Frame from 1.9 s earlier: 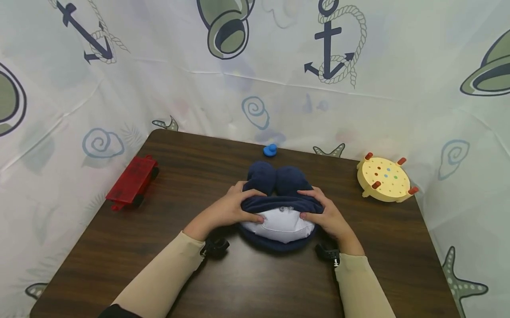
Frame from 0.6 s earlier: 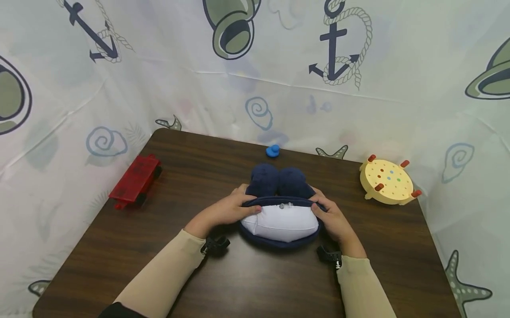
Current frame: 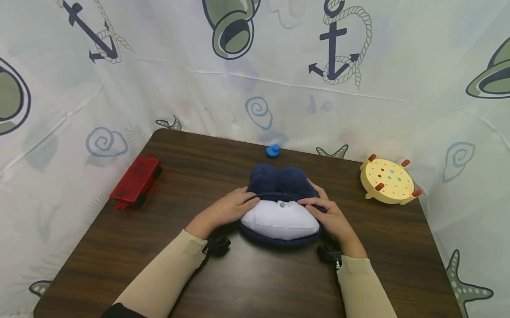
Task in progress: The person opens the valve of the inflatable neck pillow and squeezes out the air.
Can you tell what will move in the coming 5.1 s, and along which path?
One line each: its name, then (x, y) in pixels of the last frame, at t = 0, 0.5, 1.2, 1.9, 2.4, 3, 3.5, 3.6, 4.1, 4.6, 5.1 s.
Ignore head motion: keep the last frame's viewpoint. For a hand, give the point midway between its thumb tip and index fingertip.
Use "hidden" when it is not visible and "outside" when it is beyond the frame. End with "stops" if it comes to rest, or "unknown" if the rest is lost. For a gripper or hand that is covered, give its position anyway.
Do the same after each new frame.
left hand: (253, 200) (256, 201) (263, 226) (265, 217) (268, 224) (259, 219) (266, 227) stops
right hand: (295, 204) (296, 208) (286, 220) (289, 216) (284, 222) (279, 225) stops

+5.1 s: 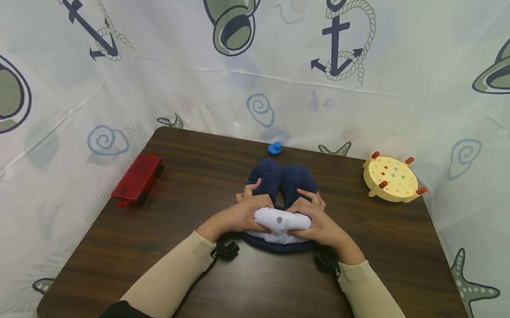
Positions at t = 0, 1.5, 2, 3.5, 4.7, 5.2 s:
navy inflatable neck pillow: (280, 210) (280, 209) (281, 210) (280, 209) (294, 203) (278, 202)
left hand: (266, 223) (268, 223) (269, 216) (241, 185) (247, 182) (242, 178)
right hand: (279, 225) (279, 225) (280, 220) (317, 189) (325, 197) (313, 196)

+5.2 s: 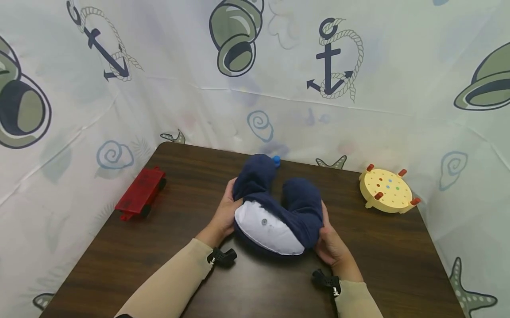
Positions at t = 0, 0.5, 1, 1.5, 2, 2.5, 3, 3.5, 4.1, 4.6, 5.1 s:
navy inflatable neck pillow: (278, 211) (287, 218) (284, 221) (287, 222) (288, 222) (289, 227) (286, 226) (286, 213) (285, 229) (279, 221) (278, 220)
left hand: (243, 189) (251, 202) (257, 206) (256, 206) (256, 202) (256, 223) (255, 219) (253, 199) (247, 203) (238, 198) (256, 197)

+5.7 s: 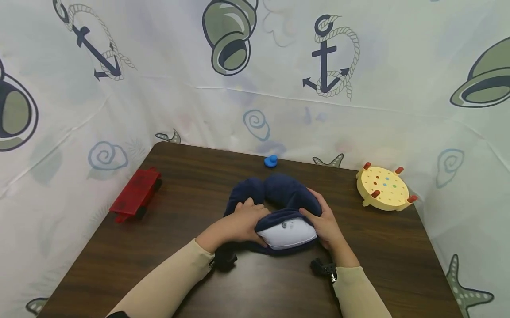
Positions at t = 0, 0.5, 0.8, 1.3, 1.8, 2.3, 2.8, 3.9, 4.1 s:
navy inflatable neck pillow: (276, 217) (276, 217) (280, 221) (288, 223) (292, 219) (291, 217) (292, 220) (287, 223) (280, 224)
left hand: (264, 234) (263, 229) (250, 223) (245, 222) (248, 219) (253, 216) (251, 215) (255, 231) (240, 216)
right hand: (296, 199) (295, 198) (303, 195) (304, 198) (311, 193) (312, 191) (311, 193) stops

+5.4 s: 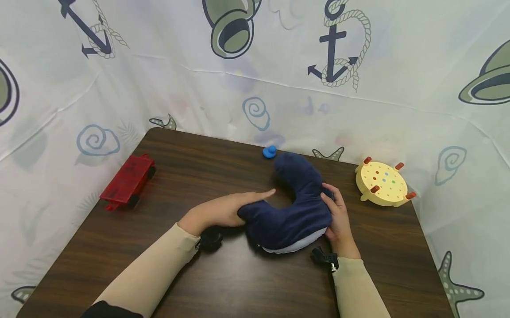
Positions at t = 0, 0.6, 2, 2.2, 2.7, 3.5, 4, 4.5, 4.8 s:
navy inflatable neck pillow: (292, 216) (288, 217) (284, 222) (284, 222) (282, 221) (280, 228) (284, 224) (287, 221) (287, 216)
left hand: (255, 213) (252, 210) (251, 215) (251, 214) (254, 215) (248, 236) (246, 226) (252, 220) (253, 217)
right hand: (315, 188) (314, 210) (292, 234) (293, 233) (292, 222) (286, 224) (291, 220) (292, 214) (294, 226)

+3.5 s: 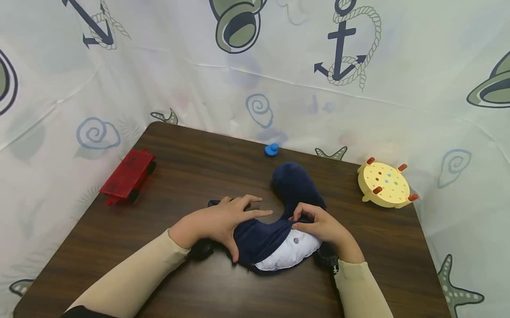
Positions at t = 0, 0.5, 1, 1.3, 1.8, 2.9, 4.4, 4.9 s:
navy inflatable neck pillow: (282, 227) (286, 224) (289, 220) (289, 216) (289, 215) (293, 217) stops
left hand: (250, 235) (247, 225) (253, 219) (255, 215) stops
right hand: (288, 224) (294, 220) (295, 213) (296, 226) (296, 220) (295, 206) (298, 209) (302, 205)

